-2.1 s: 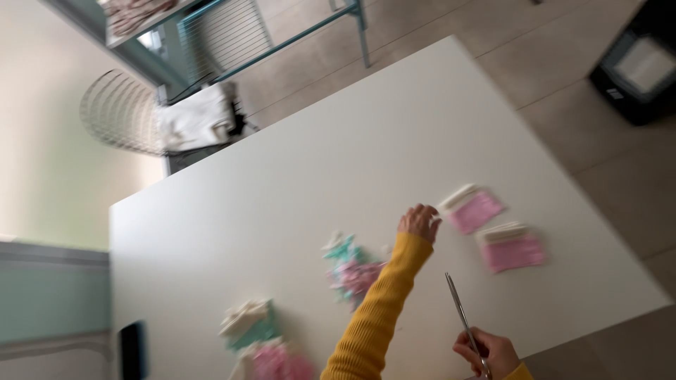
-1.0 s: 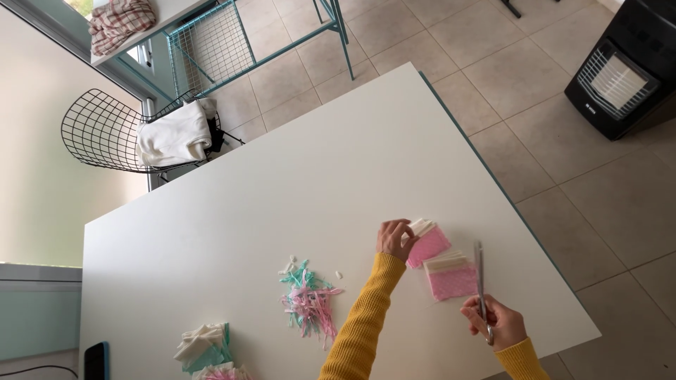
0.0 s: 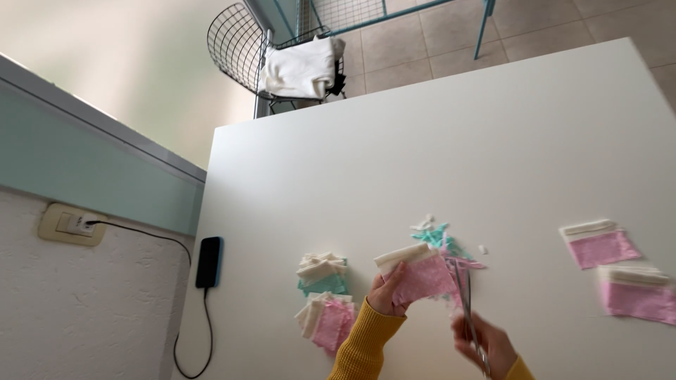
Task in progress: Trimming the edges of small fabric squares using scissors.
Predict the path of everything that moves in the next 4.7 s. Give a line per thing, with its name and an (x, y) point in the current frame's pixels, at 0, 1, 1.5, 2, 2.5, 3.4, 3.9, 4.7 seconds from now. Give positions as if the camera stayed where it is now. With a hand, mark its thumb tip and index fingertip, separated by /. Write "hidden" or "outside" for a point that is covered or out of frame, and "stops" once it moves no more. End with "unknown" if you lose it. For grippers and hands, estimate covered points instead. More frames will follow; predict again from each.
metal scissors: (469, 317) (468, 319) (465, 321) (461, 312) (465, 296) (448, 330) (447, 326) (449, 324)
pink fabric square with cream band: (414, 273) (415, 265) (416, 271) (420, 278) (410, 273) (386, 253) (402, 260) (405, 258)
left hand: (415, 287)/(415, 267) (403, 265)/(412, 264) (402, 272)/(409, 268) (409, 278)/(418, 279) (402, 276)/(412, 271) (392, 275)/(395, 251) (403, 278)/(408, 260) (407, 277)/(412, 253)
right hand: (457, 339)/(457, 325) (453, 342)/(468, 340) (452, 348)/(466, 346) (445, 334)/(460, 333) (448, 318)/(449, 312) (443, 360)/(443, 341) (430, 351)/(440, 338) (433, 351)/(448, 346)

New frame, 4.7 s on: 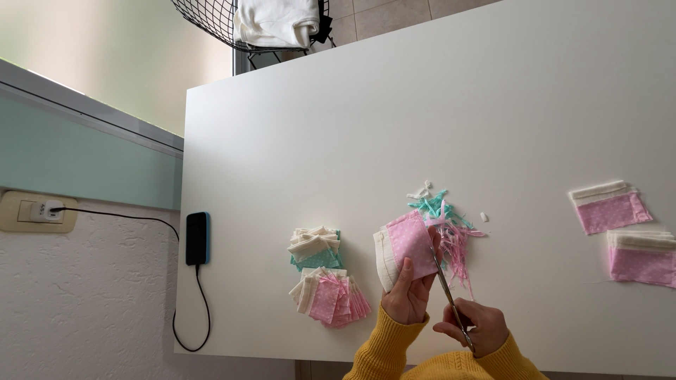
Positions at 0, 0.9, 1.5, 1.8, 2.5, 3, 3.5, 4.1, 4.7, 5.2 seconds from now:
metal scissors: (451, 301) (462, 301) (461, 298) (460, 297) (460, 291) (457, 294) (464, 293) (505, 298) (615, 325) (601, 257)
pink fabric square with cream band: (407, 249) (420, 257) (421, 261) (422, 263) (425, 268) (428, 282) (371, 280) (319, 288) stops
pink fabric square with cream band: (609, 207) (609, 207) (609, 207) (609, 207) (609, 207) (609, 207) (609, 207) (609, 207) (573, 216) (551, 269)
left hand: (407, 260)/(412, 234) (406, 267)/(415, 255) (406, 271)/(415, 259) (406, 270)/(416, 261) (410, 274)/(420, 266) (415, 287)/(425, 282) (368, 289)/(374, 285) (428, 239)/(428, 226) (527, 218)/(517, 205) (514, 264)/(512, 250)
right hand: (435, 329)/(451, 323) (445, 330)/(456, 314) (443, 324)/(455, 314) (442, 323)/(456, 314) (442, 319)/(455, 313) (443, 319)/(447, 301) (454, 304)/(453, 309) (481, 316)/(485, 308) (582, 330)/(589, 324) (550, 273)/(570, 269)

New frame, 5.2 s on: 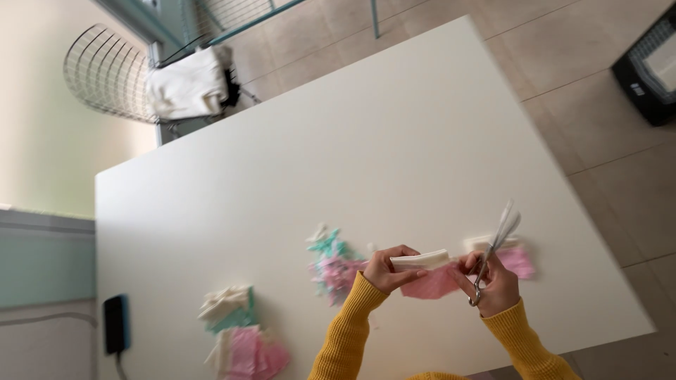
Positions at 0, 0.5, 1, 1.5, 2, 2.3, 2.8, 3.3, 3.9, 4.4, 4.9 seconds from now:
metal scissors: (489, 253) (393, 311) (386, 324) (391, 323) (392, 319) (391, 311) (389, 307) (393, 250) (387, 318) (379, 320) (381, 322)
pink fabric square with cream band: (427, 275) (311, 291) (308, 292) (315, 289) (317, 293) (321, 295) (323, 292) (318, 293) (305, 277) (302, 284) (303, 286)
left hand: (422, 274)/(421, 261) (317, 281)/(328, 273) (318, 282)/(331, 273) (320, 281)/(333, 272) (324, 286)/(336, 275) (328, 289)/(342, 280) (329, 286)/(341, 277) (330, 303)/(340, 281) (319, 284)/(326, 281) (315, 290)/(324, 284) (316, 291)/(325, 284)
right hand: (453, 277)/(468, 269) (383, 335)/(388, 325) (373, 356)/(379, 339) (379, 352)/(390, 340) (381, 350)/(390, 338) (377, 338)/(387, 327) (374, 333)/(388, 327) (374, 278)/(377, 262) (380, 359)/(384, 339) (370, 353)/(375, 333) (371, 354)/(378, 336)

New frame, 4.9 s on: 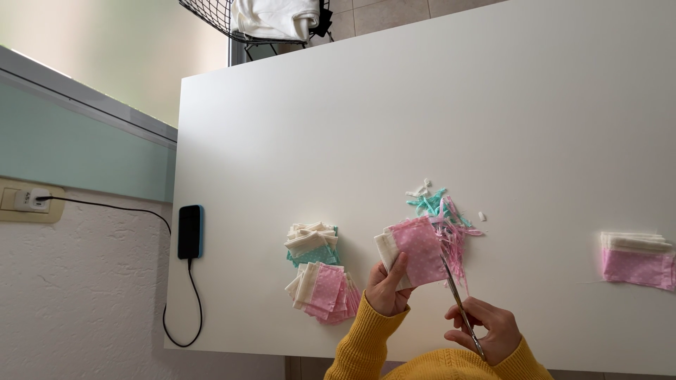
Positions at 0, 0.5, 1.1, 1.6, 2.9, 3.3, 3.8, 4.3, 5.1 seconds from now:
metal scissors: (459, 304) (462, 304) (462, 302) (464, 299) (464, 286) (458, 292) (586, 326) (640, 311) (511, 281)
pink fabric square with cream band: (412, 252) (416, 254) (425, 258) (432, 262) (365, 271) (319, 279) (326, 286) stops
pink fabric square with cream band: (638, 261) (638, 261) (638, 261) (638, 261) (638, 261) (638, 261) (638, 261) (634, 258) (489, 277)
left hand: (399, 258)/(409, 253) (400, 259)/(412, 252) (407, 263)/(418, 257) (413, 265)/(424, 262) (360, 274)/(362, 262) (316, 270)/(308, 266) (556, 249)/(548, 232) (532, 252)/(531, 248) (436, 257)/(449, 253)
right hand: (445, 333)/(453, 317) (448, 331)/(459, 323) (447, 332)/(457, 319) (447, 325)/(456, 320) (453, 301)/(455, 305) (445, 308)/(446, 306) (559, 330)/(558, 326) (594, 308)/(610, 304) (488, 303)/(492, 288)

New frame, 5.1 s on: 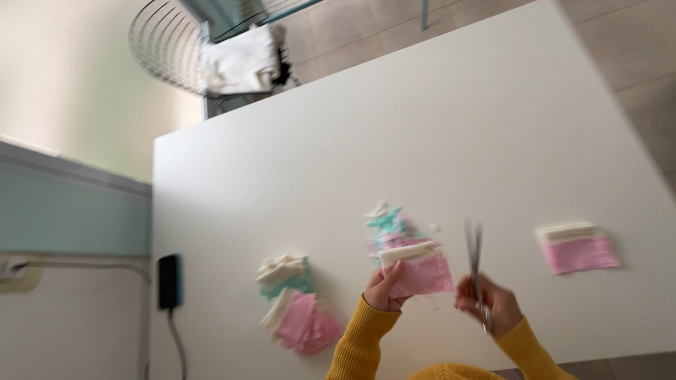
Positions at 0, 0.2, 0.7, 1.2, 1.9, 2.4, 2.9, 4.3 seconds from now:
metal scissors: (477, 280) (434, 308) (434, 303) (437, 301) (438, 299) (437, 296) (437, 296) (435, 306)
pink fabric square with cream band: (416, 270) (370, 262) (365, 259) (370, 253) (374, 261) (381, 266) (378, 264) (355, 264)
left hand: (398, 264)/(412, 259) (365, 259)/(379, 252) (363, 260)/(376, 247) (364, 257)/(379, 249) (369, 265)/(383, 256) (374, 268)/(387, 261) (373, 269)/(386, 260) (363, 270)/(372, 264)
right hand: (459, 305)/(461, 289) (425, 344)/(427, 322) (421, 334)/(429, 317) (426, 329)/(437, 323) (427, 329)/(436, 317) (424, 322)/(436, 318) (425, 321)/(433, 318) (427, 339)/(431, 321)

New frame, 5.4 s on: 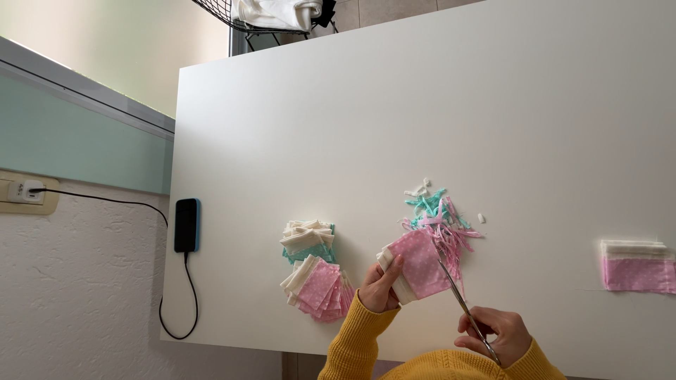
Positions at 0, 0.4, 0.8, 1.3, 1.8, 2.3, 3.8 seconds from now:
metal scissors: (465, 307) (465, 301) (468, 300) (465, 294) (469, 284) (496, 288) (641, 290)
pink fabric square with cream band: (416, 265) (424, 271) (430, 272) (435, 281) (418, 274) (328, 279) (315, 289)
pink fabric square with cream band: (639, 268) (639, 268) (639, 268) (639, 268) (639, 268) (639, 268) (634, 297)
left hand: (396, 262)/(409, 254) (406, 265)/(420, 258) (410, 265)/(423, 261) (418, 272)/(431, 266) (407, 265)/(409, 275) (316, 261)/(312, 255) (585, 288)/(585, 284)
right hand: (457, 340)/(466, 327) (452, 330)/(462, 318) (455, 331)/(466, 322) (451, 321)/(460, 310) (456, 306)/(462, 307) (479, 305)/(482, 307) (611, 307)/(639, 285)

